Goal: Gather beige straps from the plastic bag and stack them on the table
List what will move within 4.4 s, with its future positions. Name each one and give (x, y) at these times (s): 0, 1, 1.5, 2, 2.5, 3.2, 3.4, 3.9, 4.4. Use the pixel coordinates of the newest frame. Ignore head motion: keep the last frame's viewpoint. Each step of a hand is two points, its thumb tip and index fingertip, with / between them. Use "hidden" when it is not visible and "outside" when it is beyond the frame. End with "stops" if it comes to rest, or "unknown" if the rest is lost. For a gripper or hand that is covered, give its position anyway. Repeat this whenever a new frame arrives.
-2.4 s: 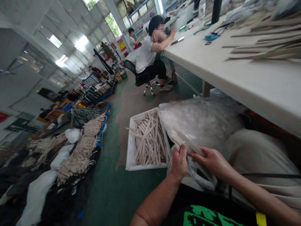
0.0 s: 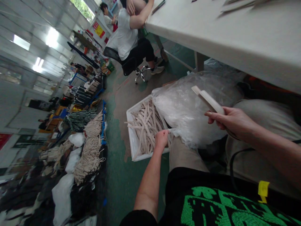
beige strap: (207, 102) (172, 134) (179, 129) (181, 115) (181, 117) (180, 131) (184, 132) (183, 136) (184, 139)
beige strap: (215, 105) (181, 132) (189, 130) (190, 117) (190, 117) (187, 129) (187, 130) (191, 137) hidden
clear plastic sleeve: (173, 131) (179, 149) (180, 140) (182, 135) (187, 142) (139, 140) (121, 142) (154, 140) (158, 138)
left hand: (168, 130)/(169, 136) (177, 138)/(174, 146) (171, 132)/(174, 134) (174, 170)/(182, 163) (195, 149)/(197, 145) (104, 128)/(110, 133) (125, 132)/(127, 132) (155, 132)/(159, 137) (159, 135)/(162, 138)
right hand: (202, 113)/(209, 120) (181, 142)/(190, 146) (186, 143)/(195, 142) (186, 131)/(200, 134) (183, 129)/(195, 131) (185, 135)/(189, 136) (186, 135)/(191, 141) (189, 143)/(188, 135) unknown

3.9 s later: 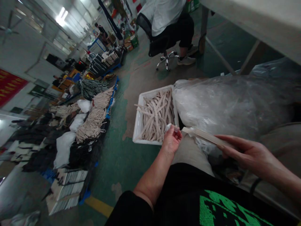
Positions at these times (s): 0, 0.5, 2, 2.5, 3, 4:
beige strap: (207, 137) (205, 139) (193, 143) (195, 144) (207, 152) (218, 157)
beige strap: (216, 140) hidden hidden hidden (217, 149) (209, 141)
clear plastic sleeve: (168, 129) (174, 129) (157, 133) (175, 131) (183, 137) (195, 141)
left hand: (173, 123)/(175, 128) (177, 126)/(178, 131) (186, 139)/(188, 141) (189, 139)/(191, 140) (185, 135)/(185, 137) (203, 144)/(202, 146)

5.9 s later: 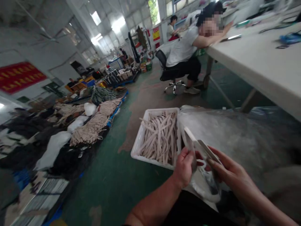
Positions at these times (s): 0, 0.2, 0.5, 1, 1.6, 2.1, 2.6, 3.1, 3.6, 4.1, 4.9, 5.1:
beige strap: (205, 191) (208, 194) (206, 170) (211, 182) (145, 150) (155, 120) hidden hidden hidden hidden hidden hidden
beige strap: (212, 155) (212, 156) (234, 151) (252, 153) (265, 148) (257, 148) (251, 148) (250, 147) (217, 160) (231, 158) (212, 163) (215, 161)
clear plastic sleeve: (205, 191) (208, 194) (206, 170) (211, 182) (145, 150) (155, 120) hidden hidden hidden hidden hidden hidden
clear plastic sleeve: hidden hidden hidden hidden hidden hidden (195, 154) (169, 122) (210, 167) (211, 166) (210, 182) (208, 179)
left hand: (191, 149)/(193, 149) (202, 153)/(209, 159) (199, 144)/(204, 152) (217, 181)/(217, 193) (143, 139)/(143, 136) (161, 129)/(159, 125) (193, 151)/(190, 154) (151, 105)/(151, 106) (212, 176)/(217, 176) (208, 173)/(204, 166) (226, 193)/(220, 196) (215, 175)/(209, 180)
right hand: (207, 158)/(204, 147) (206, 157)/(204, 148) (224, 153)/(214, 149) (237, 159)/(243, 174) (249, 146)/(244, 152) (246, 150)/(239, 151) (241, 148)/(234, 152) (240, 147)/(234, 152) (217, 158)/(206, 168) (216, 161)/(218, 163) (208, 166)/(214, 172) (211, 161)/(211, 168)

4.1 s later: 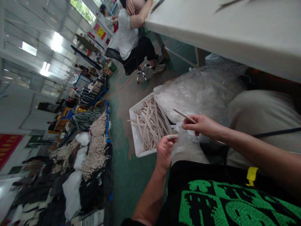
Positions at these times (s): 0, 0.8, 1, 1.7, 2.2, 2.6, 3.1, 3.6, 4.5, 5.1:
beige strap: (189, 119) (183, 129) (184, 126) (178, 134) (180, 136) (177, 134) (173, 135) (175, 134) (187, 133) (185, 135)
clear plastic sleeve: (179, 134) (186, 145) (184, 144) (159, 131) (164, 133) (152, 143) (154, 134) (160, 134) (174, 133) (175, 133)
left hand: (174, 144)/(177, 137) (197, 147)/(198, 151) (185, 139)/(186, 143) (164, 129)/(167, 131) (172, 132)/(174, 134) (164, 134)/(169, 134) (162, 134)/(168, 133) (165, 135)/(172, 133) (168, 132)/(172, 133) (174, 133)/(178, 134)
right hand: (180, 128)/(185, 128) (181, 133)/(187, 135) (181, 129)/(185, 133) (176, 137)/(186, 150) (175, 138)/(187, 149) (188, 136)/(197, 139) (175, 136)/(177, 127) (173, 136)/(175, 126) (184, 133)/(182, 125) (184, 131)/(184, 130)

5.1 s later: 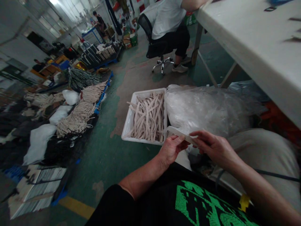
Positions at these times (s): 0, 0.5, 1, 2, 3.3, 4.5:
beige strap: (194, 141) (213, 135) (189, 162) (192, 144) hidden hidden
clear plastic sleeve: (183, 136) (213, 135) (189, 162) (192, 144) hidden hidden
left hand: (185, 135)/(184, 137) (181, 137)/(194, 149) (164, 117)/(164, 117) (191, 150)/(190, 155) (162, 118)/(161, 122) (187, 166)/(185, 172)
right hand: (196, 137)/(192, 136) (203, 141)/(197, 142) (198, 141)/(196, 148) (211, 133)/(206, 140) (206, 130)/(202, 131) (185, 137)/(178, 144)

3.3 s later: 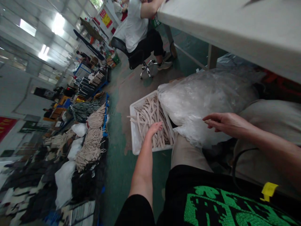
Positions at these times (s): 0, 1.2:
left hand: (161, 122)/(162, 126) (196, 171)/(197, 177)
right hand: (205, 121)/(203, 122) (186, 137)/(183, 146)

